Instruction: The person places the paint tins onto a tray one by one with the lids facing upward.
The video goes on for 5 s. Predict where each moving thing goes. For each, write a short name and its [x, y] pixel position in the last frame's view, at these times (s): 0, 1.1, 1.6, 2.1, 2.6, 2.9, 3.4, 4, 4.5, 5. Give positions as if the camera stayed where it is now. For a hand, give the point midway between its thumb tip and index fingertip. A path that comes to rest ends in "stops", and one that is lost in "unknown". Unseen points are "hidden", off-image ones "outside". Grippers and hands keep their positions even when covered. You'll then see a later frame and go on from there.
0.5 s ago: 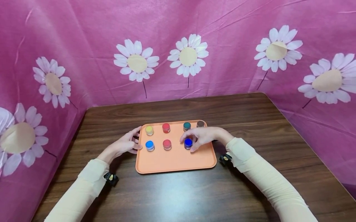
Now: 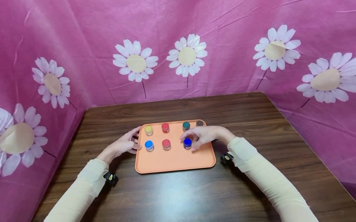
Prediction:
small paint tin with dark blue lid: hidden [213, 134] [213, 134] [212, 132] [205, 136] [203, 136] [202, 139] [202, 141] stops
right hand: [190, 146] [213, 136] [212, 137] [212, 134] [208, 139] [206, 140] [205, 142] [205, 144] stops

